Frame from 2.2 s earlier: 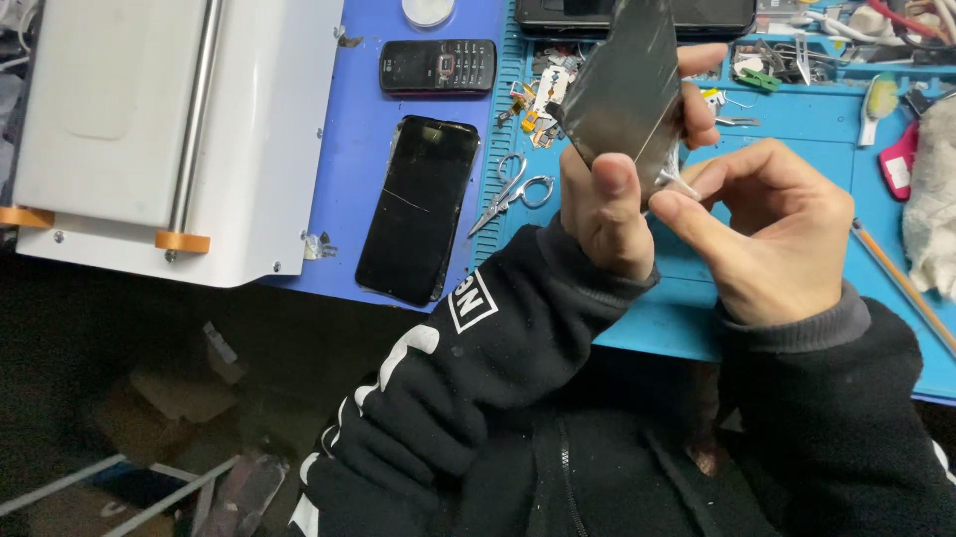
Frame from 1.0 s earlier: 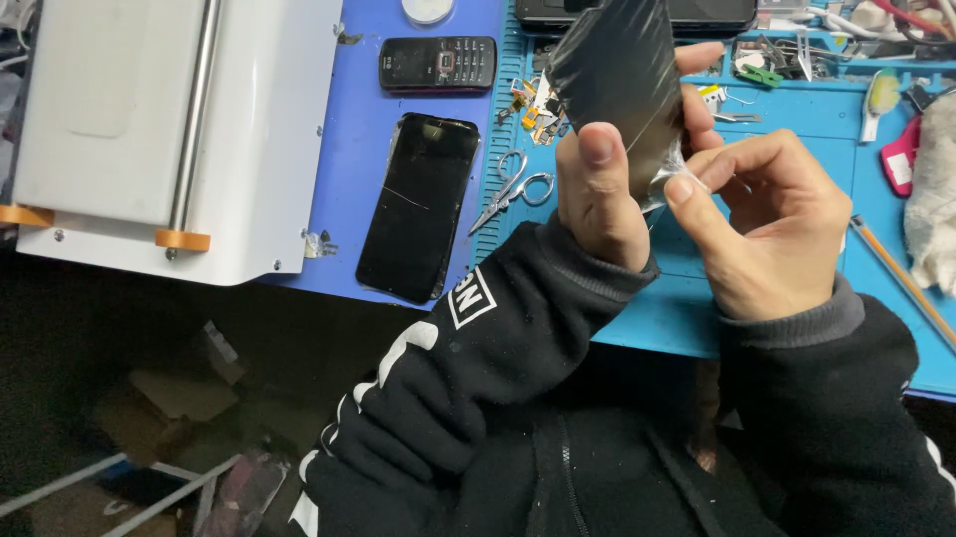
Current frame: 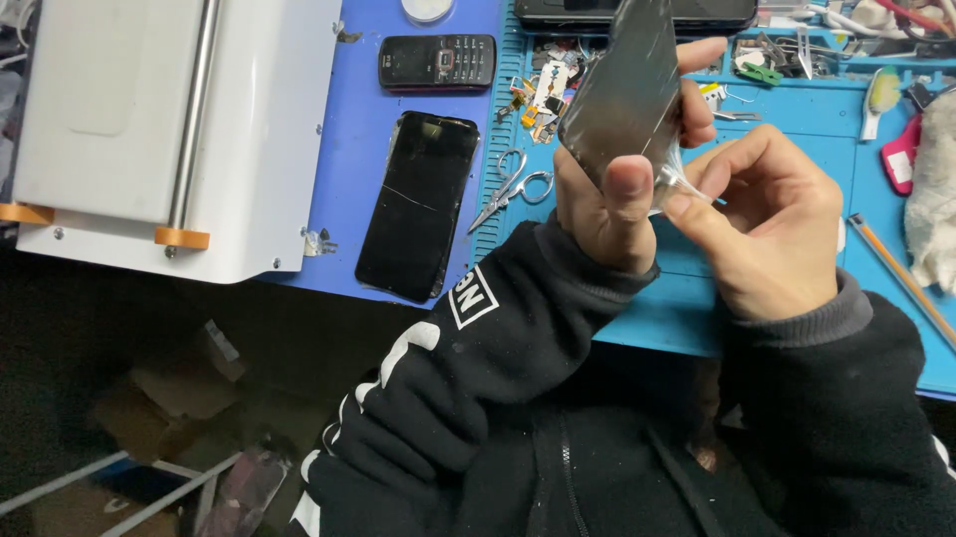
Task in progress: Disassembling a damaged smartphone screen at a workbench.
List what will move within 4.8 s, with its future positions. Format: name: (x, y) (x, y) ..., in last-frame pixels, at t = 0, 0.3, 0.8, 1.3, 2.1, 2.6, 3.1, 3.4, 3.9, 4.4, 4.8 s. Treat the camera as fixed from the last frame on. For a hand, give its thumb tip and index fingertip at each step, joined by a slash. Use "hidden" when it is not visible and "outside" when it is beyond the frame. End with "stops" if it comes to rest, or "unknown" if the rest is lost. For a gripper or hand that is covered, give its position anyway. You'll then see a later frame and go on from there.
black smartphone screen panel: (626, 101) (605, 94) (642, 102) (611, 98) (617, 97) (601, 100) (592, 93) (596, 88) (615, 93) (620, 103) (589, 91)
clear adhesive film: (674, 175) (673, 170) (676, 173) (673, 172) (677, 166) (664, 164) (667, 170) (665, 163) (673, 168) (672, 148) (666, 168)
left hand: (623, 174)/(700, 71) (592, 162)/(692, 67) (641, 188)/(699, 71) (619, 159)/(695, 61) (633, 182)/(687, 55) (626, 175)/(682, 54) (601, 154)/(675, 54) (601, 140)/(666, 53) (655, 160)/(680, 45) (670, 170)/(677, 43) (608, 153)/(667, 44)
right hand: (672, 198)/(709, 197) (671, 203)/(707, 200) (667, 200)/(706, 188) (667, 203)/(701, 189) (688, 192)/(713, 162) (660, 202)/(722, 154) (669, 203)/(719, 183) (680, 198)/(698, 186) (669, 206)/(691, 173) (670, 185)/(687, 192) (664, 200)/(680, 193)

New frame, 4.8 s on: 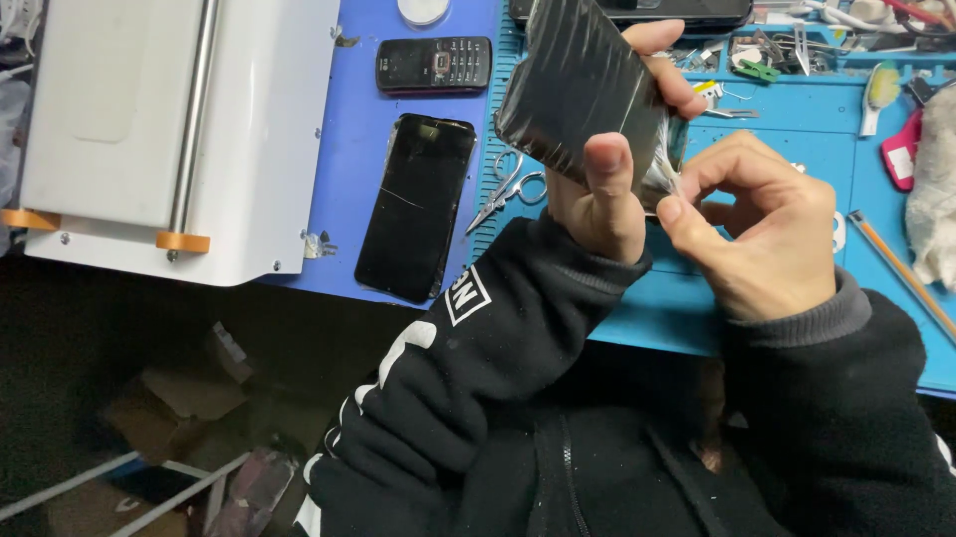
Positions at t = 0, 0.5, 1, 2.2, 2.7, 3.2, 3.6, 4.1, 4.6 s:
black smartphone screen panel: (586, 95) (606, 94) (596, 106) (634, 120) (594, 112) (604, 113) (594, 104) (592, 107) (641, 127)
clear adhesive film: (666, 170) (677, 166) (675, 166) (670, 162) (675, 177) (683, 167) (679, 166) (675, 172) (704, 151)
left hand: (604, 157)/(665, 47) (643, 154)/(675, 47) (629, 182)/(668, 32) (678, 188)/(675, 52) (642, 183)/(662, 44) (645, 190)/(674, 41) (634, 176)/(666, 35) (627, 173)/(661, 38) (669, 207)/(695, 46)
right hand: (664, 203)/(680, 195) (689, 191)/(699, 193) (662, 204)/(694, 174) (667, 206)/(677, 186) (686, 203)/(698, 207) (672, 204)/(706, 193) (665, 213)/(711, 189) (691, 204)/(713, 174) (681, 186)/(732, 176)

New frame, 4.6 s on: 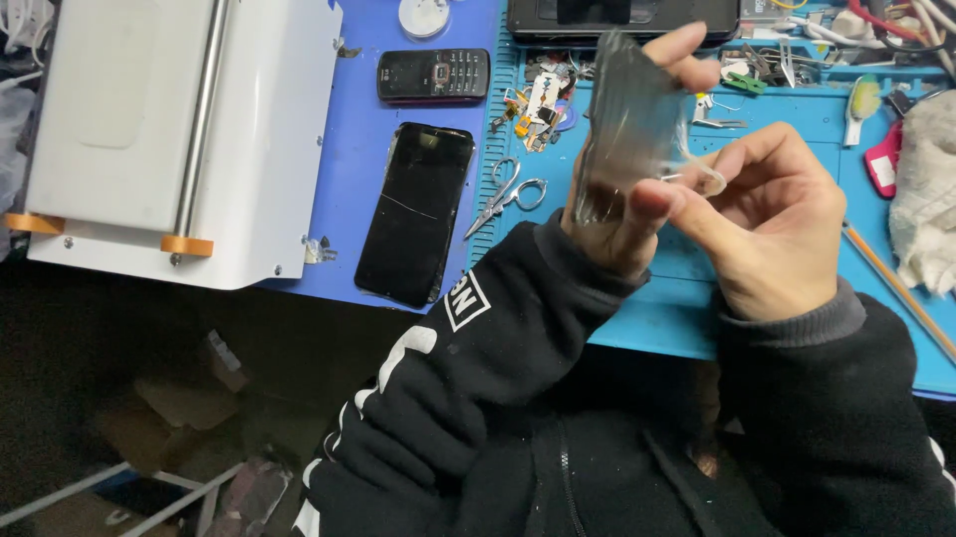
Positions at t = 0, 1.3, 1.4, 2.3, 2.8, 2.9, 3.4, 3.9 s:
black smartphone screen panel: (627, 137) (600, 182) (602, 189) (592, 167) (626, 189) (622, 188) (601, 175) (591, 173)
clear adhesive film: (690, 160) (660, 192) (654, 187) (660, 184) (674, 174) (670, 171) (664, 176) (656, 181)
left hand: (655, 212)/(678, 60) (592, 237)/(667, 83) (606, 248)/(663, 82) (581, 214)/(644, 63) (635, 242)/(677, 122) (638, 235)/(671, 90) (600, 229)/(644, 73) (590, 222)/(644, 85)
right hand: (669, 193)/(718, 184) (642, 220)/(682, 197) (645, 212)/(682, 180) (667, 202)/(683, 203) (672, 186)/(712, 193) (672, 188)/(714, 193) (674, 188)/(733, 132) (691, 172)/(697, 161)

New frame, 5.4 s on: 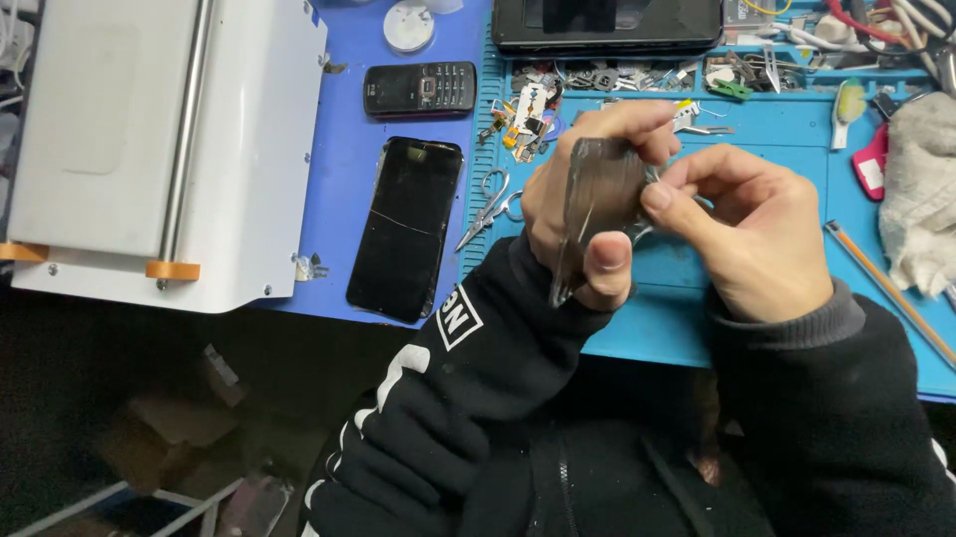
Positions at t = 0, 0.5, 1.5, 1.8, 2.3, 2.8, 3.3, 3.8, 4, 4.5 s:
black smartphone screen panel: (602, 201) (596, 189) (598, 172) (605, 176) (600, 174) (586, 151) (596, 155) (600, 156) (595, 155) (637, 169)
clear adhesive film: (651, 186) (660, 194) (660, 192) (657, 191) (655, 182) (659, 179) (662, 175) (669, 180) (666, 179) (690, 176)
left hand: (618, 237)/(643, 103) (592, 242)/(641, 97) (577, 229)/(645, 80) (602, 234)/(649, 82) (588, 219)/(645, 84) (543, 175)/(632, 82) (572, 186)/(637, 83) (573, 178)/(649, 108) (567, 169)/(641, 107) (653, 210)/(690, 124)
right hand: (653, 198)/(661, 190) (678, 198)/(696, 205) (683, 168)/(703, 180) (694, 169)/(689, 130) (663, 170)/(674, 178) (686, 163)/(706, 172) (706, 148)/(678, 154) (692, 163)/(714, 175) (691, 171)/(722, 180) (723, 138)/(703, 128)

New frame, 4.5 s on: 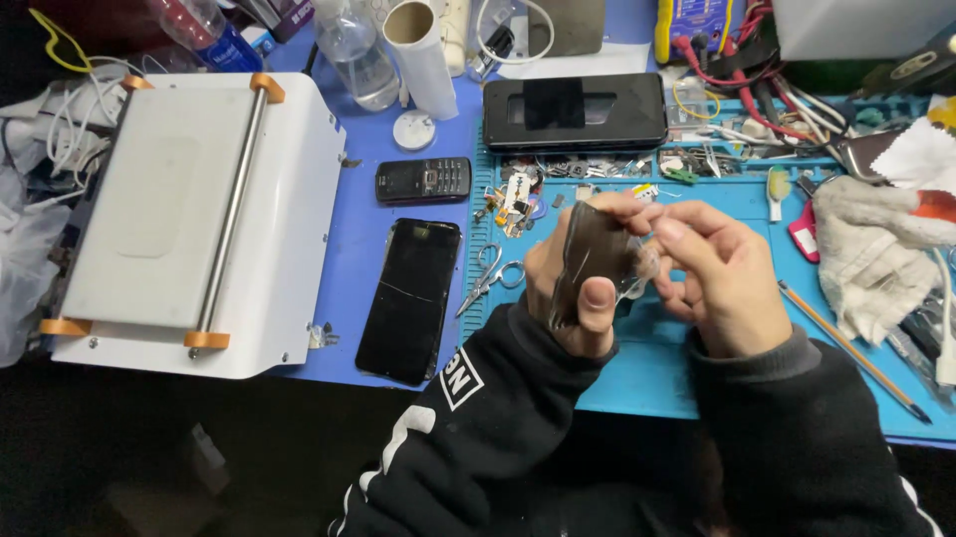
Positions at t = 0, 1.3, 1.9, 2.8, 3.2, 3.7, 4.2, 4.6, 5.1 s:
black smartphone screen panel: (592, 257) (585, 260) (582, 255) (562, 243) (589, 261) (576, 240) (567, 233) (556, 234) (579, 242)
clear adhesive film: (642, 260) (639, 255) (633, 271) (610, 258) (616, 257) (622, 256) (617, 256) (616, 253) (643, 264)
left hand: (605, 287)/(629, 223) (616, 248)/(617, 211) (605, 244)/(625, 209) (585, 228)/(599, 195) (620, 250)/(632, 212) (598, 248)/(623, 205) (572, 237)/(601, 197) (544, 222)/(585, 198) (605, 245)/(611, 207)
right hand: (663, 230)/(647, 223) (656, 244)/(675, 240) (639, 247)/(646, 235) (680, 216)/(678, 217) (640, 249)/(640, 232) (630, 252)/(640, 233) (633, 242)/(638, 244) (643, 246)/(672, 216) (673, 238)/(660, 241)

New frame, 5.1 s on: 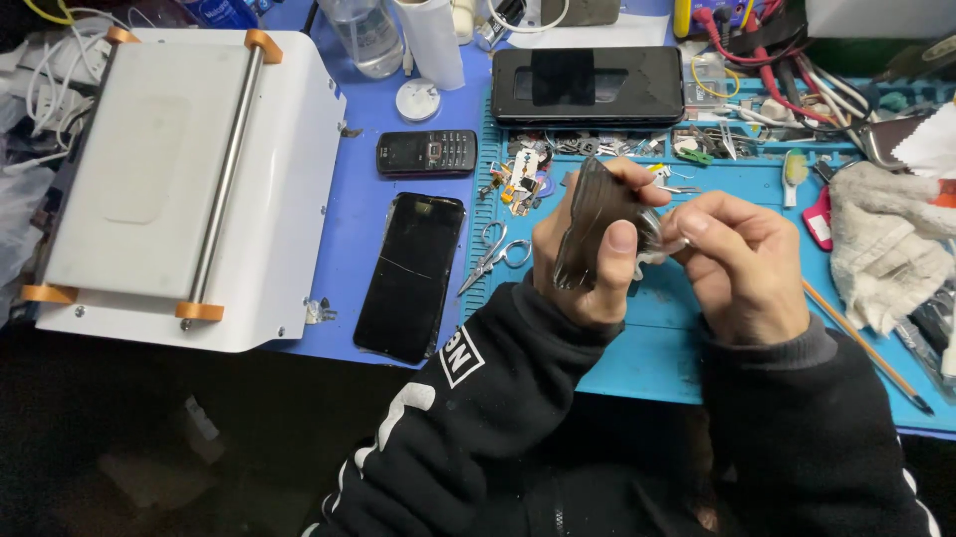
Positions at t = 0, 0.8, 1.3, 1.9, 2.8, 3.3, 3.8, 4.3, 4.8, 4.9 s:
black smartphone screen panel: (597, 221) (594, 203) (579, 219) (581, 219) (571, 223) (587, 213) stops
clear adhesive film: (659, 246) (637, 256) (631, 252) (625, 268) (629, 245) (630, 247) (634, 242) (630, 236) stops
left hand: (628, 224)/(633, 184) (591, 190)/(625, 146) (564, 197)/(596, 167) (550, 228)/(609, 180) (517, 201)/(592, 174) (571, 218)/(604, 172) (561, 200)/(608, 163) (529, 222)/(603, 164) (527, 217)/(605, 168) (520, 217)/(603, 165)
right hand: (693, 219)/(679, 223) (649, 225)/(660, 221) (646, 224)/(663, 214) (633, 229)/(649, 227) (662, 225)/(672, 226) (659, 228)/(670, 207) (636, 245)/(676, 220) (647, 250)/(661, 215) (630, 247)/(666, 204) (631, 247)/(668, 202)

